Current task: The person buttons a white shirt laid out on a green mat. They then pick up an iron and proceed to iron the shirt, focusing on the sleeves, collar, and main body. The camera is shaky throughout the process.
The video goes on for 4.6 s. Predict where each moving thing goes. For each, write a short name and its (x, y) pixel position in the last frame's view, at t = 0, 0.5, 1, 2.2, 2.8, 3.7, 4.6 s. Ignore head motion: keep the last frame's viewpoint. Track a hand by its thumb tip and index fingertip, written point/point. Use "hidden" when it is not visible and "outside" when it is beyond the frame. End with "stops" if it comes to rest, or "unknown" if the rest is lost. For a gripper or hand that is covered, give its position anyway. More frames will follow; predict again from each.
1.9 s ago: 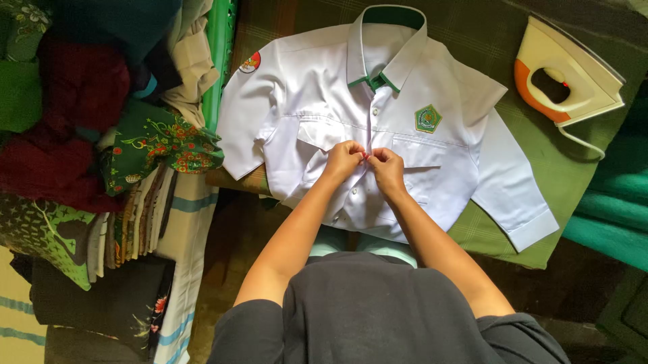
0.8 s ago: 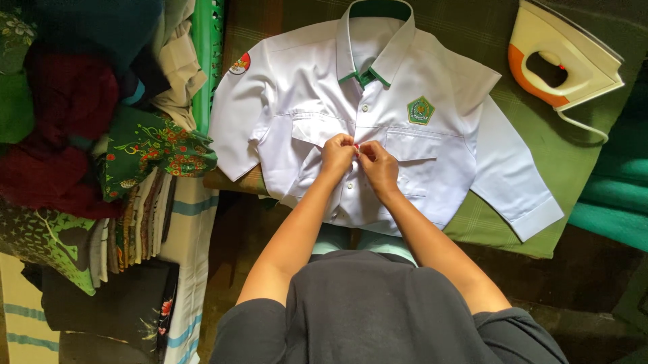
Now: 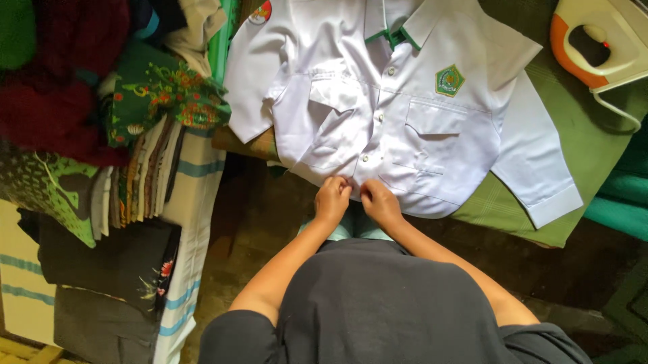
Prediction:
left hand: (350, 190)/(345, 187) (349, 186)/(348, 185) (357, 198)/(357, 197) (357, 200)/(360, 198) (354, 197)/(355, 195) (353, 194)/(353, 191) (351, 197)/(348, 193)

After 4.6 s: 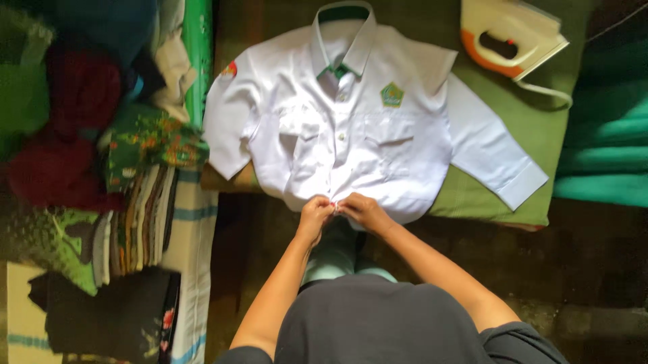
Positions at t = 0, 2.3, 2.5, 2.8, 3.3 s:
white shirt with green-trimmed collar: (342, 136) (356, 131) (356, 132) (356, 132) (363, 125)
left hand: (333, 208)/(330, 204) (349, 151)/(347, 155) (320, 86)/(323, 94) (270, 51)/(262, 26) (274, 41)/(274, 39)

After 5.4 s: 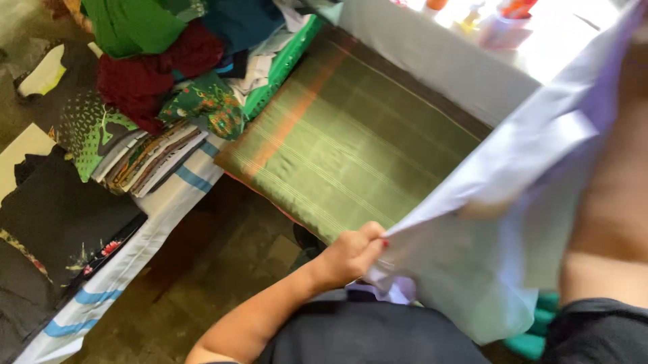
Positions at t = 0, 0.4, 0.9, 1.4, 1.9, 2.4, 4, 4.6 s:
white shirt with green-trimmed collar: (501, 222) (400, 167) (384, 138) (402, 164) (393, 166) (389, 168) (387, 162) (389, 161)
white and orange iron: hidden hidden hidden hidden hidden hidden (505, 173) (278, 164)
left hand: (381, 246)/(385, 246) (290, 201)/(292, 204) (280, 148)/(280, 135) (300, 138)/(298, 136) (319, 115)/(318, 125) (309, 125)/(309, 119) (259, 189)/(260, 192) (263, 193)/(266, 198)
right hand: (637, 12)/(632, 8) (392, 42)/(394, 47) (336, 69)/(338, 69) (374, 127)/(392, 114) (339, 130)/(336, 127) (382, 190)/(383, 184) (518, 194)/(524, 176) (285, 169)/(285, 158)

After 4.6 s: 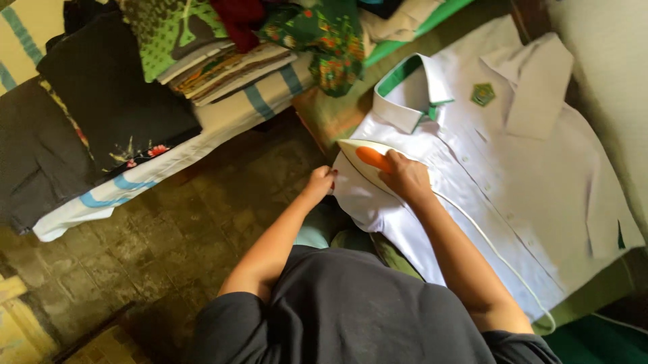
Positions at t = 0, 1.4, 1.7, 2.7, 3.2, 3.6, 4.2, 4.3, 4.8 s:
white shirt with green-trimmed collar: (491, 192) (492, 180) (493, 192) (478, 211) stops
white and orange iron: (379, 166) (360, 133) (391, 156) (455, 188) (492, 251) (526, 308) (494, 285) (467, 272) (508, 353)
left hand: (336, 171)/(336, 175) (339, 171)/(338, 176) (337, 171)/(336, 176) (363, 169)/(365, 154) (393, 215)/(403, 204) (392, 219)/(399, 208) (390, 227)/(396, 207) (387, 228)/(392, 207) (386, 232)/(394, 213)
right hand: (384, 174)/(391, 162) (372, 143)/(376, 136) (400, 165)/(406, 153) (458, 199)/(468, 190) (493, 260)/(504, 254) (524, 315)/(538, 309) (493, 295)/(500, 282) (467, 283)/(475, 268) (507, 361)/(520, 359)

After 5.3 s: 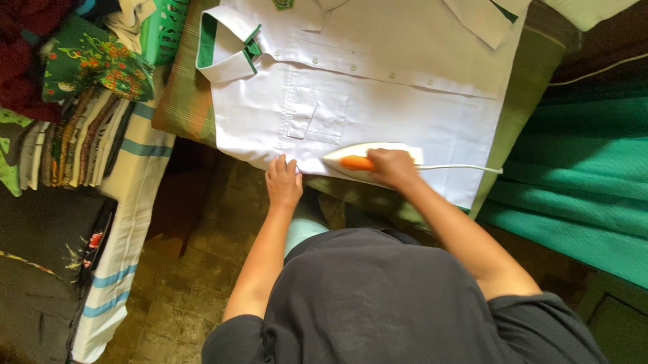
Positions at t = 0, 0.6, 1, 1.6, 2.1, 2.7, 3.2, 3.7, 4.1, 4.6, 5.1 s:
white shirt with green-trimmed collar: (364, 75) (364, 75) (360, 67) (365, 68) (365, 68) (361, 65) (354, 61) (358, 62) (362, 62) (361, 59) (350, 58)
white and orange iron: (371, 163) (466, 185) (366, 158) (285, 120) (279, 82) (203, 99) (186, 122) (194, 129) (190, 116) (187, 104) (268, 100)
left hand: (300, 175)/(294, 162) (292, 173)/(293, 169) (265, 168)/(264, 160) (219, 140)/(219, 142) (217, 145)/(221, 147) (222, 152)/(225, 159) (212, 154)/(219, 158) (216, 156)/(223, 159) (218, 158)/(225, 161) (218, 158)/(224, 159) (206, 150)/(193, 131)
right hand: (375, 172)/(371, 158) (475, 194)/(477, 183) (372, 164)/(373, 153) (294, 123)/(292, 114) (288, 87)/(290, 76) (215, 103)/(210, 90) (197, 121)/(191, 113) (205, 130)/(198, 119) (203, 119)/(196, 106) (196, 107)/(189, 92) (279, 101)/(273, 91)

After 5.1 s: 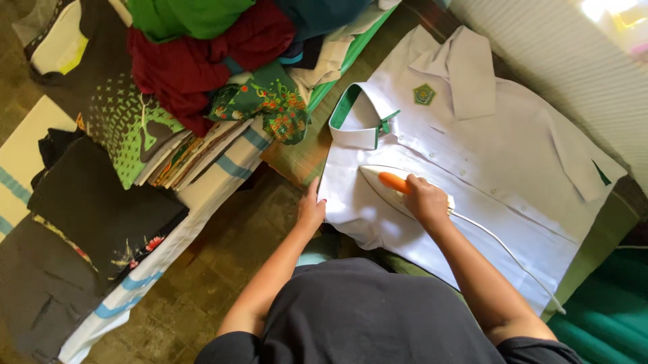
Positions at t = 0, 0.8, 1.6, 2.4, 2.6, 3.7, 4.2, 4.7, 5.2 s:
white shirt with green-trimmed collar: (468, 176) (469, 197) (469, 197) (469, 197) (469, 197) (483, 202) (469, 199) (461, 197) (457, 197)
white and orange iron: (401, 189) (427, 180) (492, 232) (552, 281) (563, 293) (442, 222) (486, 254) (550, 301) (563, 314)
left hand: (323, 201)/(317, 179) (348, 207)/(352, 190) (393, 239)/(403, 218) (397, 240)/(402, 220) (394, 234)/(397, 217) (354, 196)/(345, 194) (346, 192)/(338, 190) stops
right hand: (410, 194)/(411, 185) (434, 186)/(440, 176) (497, 238)/(503, 232) (557, 287)/(564, 274) (569, 300)/(572, 290) (443, 228)/(449, 215) (489, 261)/(498, 255) (558, 312)/(563, 307) (571, 325)/(575, 321)

